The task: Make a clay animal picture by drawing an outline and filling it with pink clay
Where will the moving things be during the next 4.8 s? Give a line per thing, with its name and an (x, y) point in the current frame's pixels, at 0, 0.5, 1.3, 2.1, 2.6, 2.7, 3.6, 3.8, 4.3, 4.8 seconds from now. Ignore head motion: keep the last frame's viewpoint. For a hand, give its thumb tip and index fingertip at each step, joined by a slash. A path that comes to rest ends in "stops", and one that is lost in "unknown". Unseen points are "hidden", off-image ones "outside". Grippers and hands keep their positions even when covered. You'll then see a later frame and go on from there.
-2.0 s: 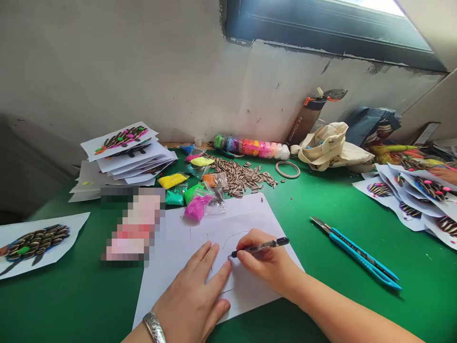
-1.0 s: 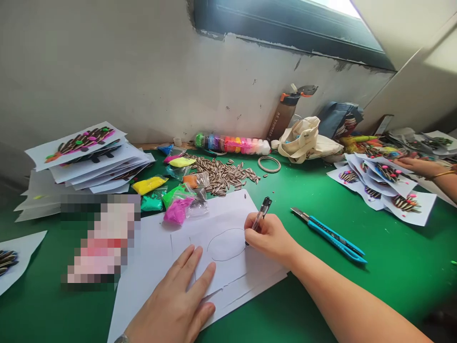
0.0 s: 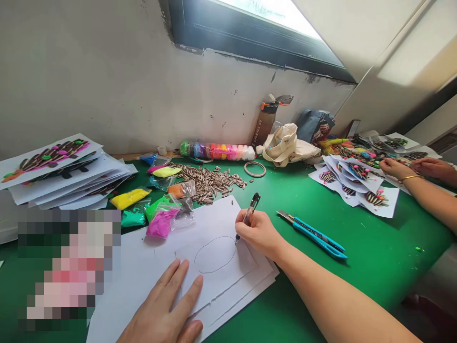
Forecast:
black pen: (248, 215) (254, 210) (231, 267) (228, 269) (226, 273) (228, 269) (226, 271) (229, 265) (233, 258) (255, 262)
right hand: (242, 228)/(243, 232) (241, 219)/(243, 224) (206, 273)/(202, 275) (206, 271)/(203, 275) (204, 277)/(201, 280) (205, 274)/(202, 277) (204, 277)/(202, 283) (209, 271)/(208, 280) (214, 262)/(213, 270) (232, 267)/(230, 273)

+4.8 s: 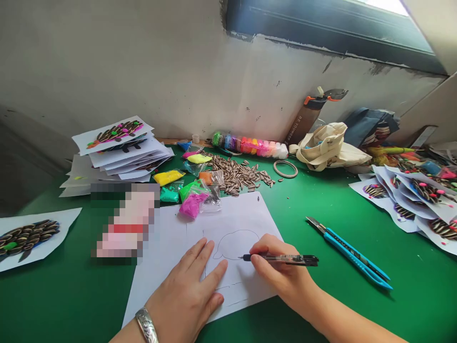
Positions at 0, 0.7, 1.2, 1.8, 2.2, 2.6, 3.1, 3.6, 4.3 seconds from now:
black pen: (280, 259) (276, 260) (277, 257) (276, 259) (281, 250) (295, 251) stops
right hand: (255, 257)/(253, 263) (255, 259)/(254, 267) (256, 256)/(255, 265) (255, 260)/(254, 267) (260, 251)/(261, 262) (270, 252)/(270, 261) (268, 252)/(266, 261) (269, 252)/(271, 262) (270, 251)/(272, 263)

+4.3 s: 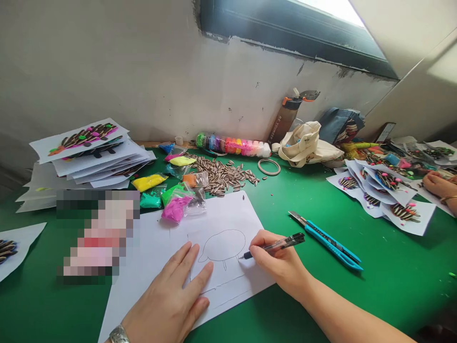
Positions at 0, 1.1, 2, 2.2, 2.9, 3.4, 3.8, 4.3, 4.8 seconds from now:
black pen: (273, 247) (265, 217) (270, 213) stops
plastic bag of pink clay: (176, 209) (176, 209) (173, 203) (194, 211) (209, 218) (204, 220) (208, 218) (208, 221) (214, 230)
left hand: (203, 292)/(212, 264) (204, 289)/(211, 262) (174, 205)/(170, 187) (196, 216)/(193, 188) (210, 227)/(206, 208) (211, 228)/(208, 210) (214, 228)/(210, 207) (212, 223)/(210, 213) (219, 234)/(214, 230)
right hand: (254, 248)/(256, 259) (275, 212)/(257, 198) (271, 180)/(270, 176) (223, 207)/(218, 201) (235, 209)/(231, 203) (227, 220)/(224, 216) (225, 222)/(227, 221) (230, 222)/(225, 215) (216, 245)/(210, 233)

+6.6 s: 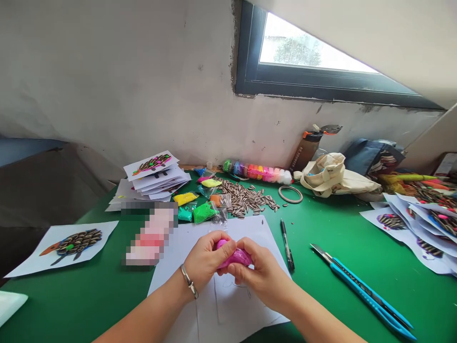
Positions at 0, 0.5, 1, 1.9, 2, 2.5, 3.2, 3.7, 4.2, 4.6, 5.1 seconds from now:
small white paper with outline drawing: (241, 290) (241, 290) (241, 290) (241, 290) (241, 290) (241, 290) (241, 290) (241, 290) (247, 284) stops
plastic bag of pink clay: (233, 254) (237, 254) (234, 247) (233, 247) (232, 245) (232, 245) (218, 229) (210, 216) (205, 218) stops
small piece of pink clay: hidden hidden hidden hidden hidden hidden (275, 236) (269, 241) (264, 245) (261, 248) hidden
left hand: (239, 241)/(233, 251) (244, 244)/(239, 254) (237, 244)/(234, 240) (240, 246)/(236, 242) (239, 244)/(235, 241) (237, 244)/(233, 238) (222, 225)/(217, 217) (204, 221)/(205, 204) (218, 233)/(225, 226) (223, 242)/(227, 241) (218, 251)/(222, 253)
right hand: (228, 268)/(229, 262) (231, 265)/(236, 264) (235, 256)/(233, 251) (247, 245)/(253, 248) (250, 236)/(254, 245) (251, 242)/(248, 241) (258, 235)/(254, 238) (259, 238)/(252, 239) (262, 247)/(258, 251) (265, 251)/(259, 252) (264, 244)/(257, 244)

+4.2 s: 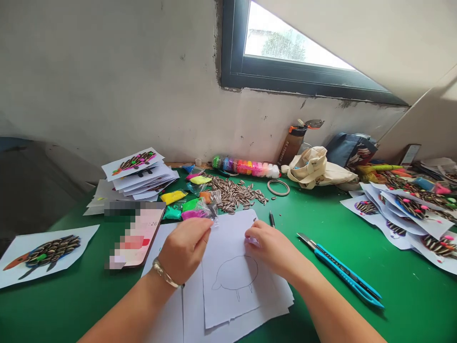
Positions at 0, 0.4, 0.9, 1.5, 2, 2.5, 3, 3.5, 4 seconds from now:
small white paper with outline drawing: (236, 278) (237, 278) (236, 275) (235, 246) (236, 245) (232, 246) (235, 249) (232, 250) (230, 252)
left hand: (207, 231)/(214, 223) (213, 239)/(217, 238) (208, 249)/(213, 250) (213, 242)/(214, 244) (219, 246)/(218, 241) (215, 248)/(216, 247) (208, 244)/(213, 247) (200, 242)/(212, 239) (199, 241)/(212, 234)
right hand: (252, 241)/(248, 245) (255, 245)/(249, 246) (254, 238)/(247, 239) (253, 213)/(248, 212) (251, 210)/(244, 217) (253, 213)/(247, 213) (256, 219)/(246, 214) (262, 232)/(254, 232) (254, 231)/(241, 227)

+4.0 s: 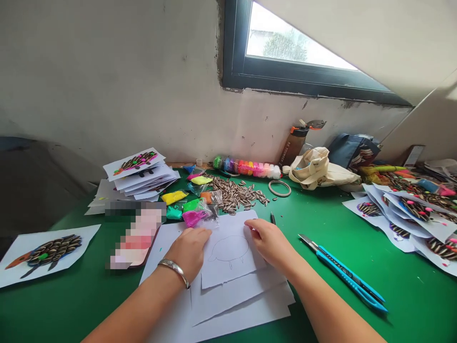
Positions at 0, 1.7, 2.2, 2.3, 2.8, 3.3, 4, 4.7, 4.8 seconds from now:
small white paper with outline drawing: (231, 252) (232, 267) stops
small piece of pink clay: hidden hidden hidden hidden (234, 236) (234, 226) (235, 233) (237, 237) (238, 237)
left hand: (199, 242)/(213, 235) (204, 218)/(235, 208) (200, 216)/(236, 208) (195, 214)/(228, 205) (233, 225)/(239, 223) (233, 223)/(238, 221) (242, 232)/(240, 237) (241, 229)/(242, 238) (241, 229)/(241, 234)

